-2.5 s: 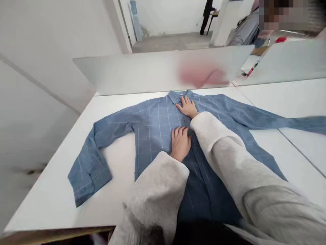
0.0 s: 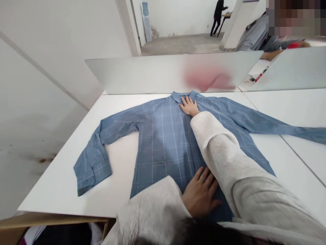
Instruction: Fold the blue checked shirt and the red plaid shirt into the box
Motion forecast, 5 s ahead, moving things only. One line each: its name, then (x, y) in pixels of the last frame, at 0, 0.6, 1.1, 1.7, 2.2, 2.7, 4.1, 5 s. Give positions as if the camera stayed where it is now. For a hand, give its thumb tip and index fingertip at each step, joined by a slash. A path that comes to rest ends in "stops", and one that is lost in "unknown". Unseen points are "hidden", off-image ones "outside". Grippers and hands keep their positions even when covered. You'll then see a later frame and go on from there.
blue checked shirt: (190, 146) (189, 148) (190, 156) (191, 143) (192, 144) (192, 140) (181, 148) (169, 146)
left hand: (225, 204)/(223, 178) outside/(132, 238) (79, 240)/(85, 215) (107, 182)/(89, 175) (89, 182)/(88, 173) (74, 161)/(67, 157) (112, 135)/(113, 134) (113, 139)/(111, 132)
right hand: (180, 104)/(182, 97) (191, 103)/(186, 102) (154, 137)/(151, 128) (143, 150)/(140, 139) (145, 148)/(141, 140) (145, 148)/(140, 140) (241, 119)/(232, 115) (325, 138)/(323, 129)

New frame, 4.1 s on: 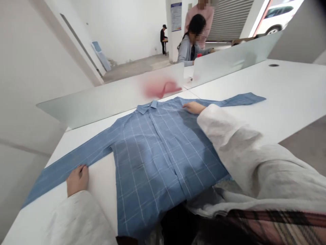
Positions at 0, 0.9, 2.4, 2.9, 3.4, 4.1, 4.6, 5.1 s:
blue checked shirt: (164, 151) (154, 155) (156, 155) (158, 155) (150, 152) (150, 151) (149, 150) (157, 152)
right hand: (188, 109)/(183, 108) (238, 102)/(236, 98) (254, 103)/(253, 103) (271, 103)/(285, 91) (236, 102)/(239, 96) (249, 100)/(252, 96) (266, 104)/(277, 102) (268, 104)/(276, 100)

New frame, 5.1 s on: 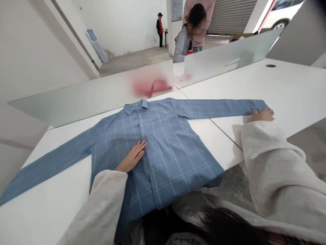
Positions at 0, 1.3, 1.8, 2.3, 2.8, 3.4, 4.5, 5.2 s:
left hand: (143, 152)/(146, 144) (113, 149)/(112, 142) (121, 189)/(122, 169) (107, 150)/(109, 145) (120, 156)/(119, 147) (147, 222)/(155, 213) (150, 165)/(149, 152) (149, 166)/(150, 154)

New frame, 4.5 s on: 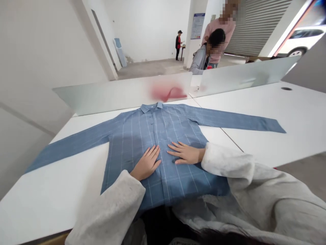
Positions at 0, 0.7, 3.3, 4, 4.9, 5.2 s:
left hand: (161, 162)/(161, 149) (161, 162)/(162, 151) (135, 146)/(144, 142) (146, 150)/(147, 142) (145, 159)/(142, 169) (109, 169)/(108, 172)
right hand: (175, 165)/(166, 152) (210, 187)/(202, 169) unknown

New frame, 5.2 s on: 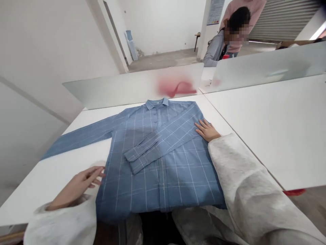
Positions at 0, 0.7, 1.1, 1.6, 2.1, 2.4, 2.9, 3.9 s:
blue checked shirt: (160, 151) (160, 151) (159, 150) (157, 148) (162, 154) (163, 154) (165, 153) (169, 153)
left hand: (106, 167)/(106, 168) (46, 159)/(56, 152) unknown
right hand: (196, 130)/(195, 123) (199, 131)/(197, 125) (200, 131)/(197, 125) (198, 131)/(196, 125) (197, 130)/(195, 125) (197, 130)/(196, 124) (145, 134)/(145, 125) (185, 142)/(189, 148)

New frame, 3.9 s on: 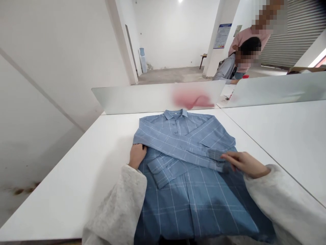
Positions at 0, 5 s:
blue checked shirt: (183, 167) (186, 185)
left hand: (144, 145)/(144, 148) outside
right hand: (219, 156)/(220, 164) outside

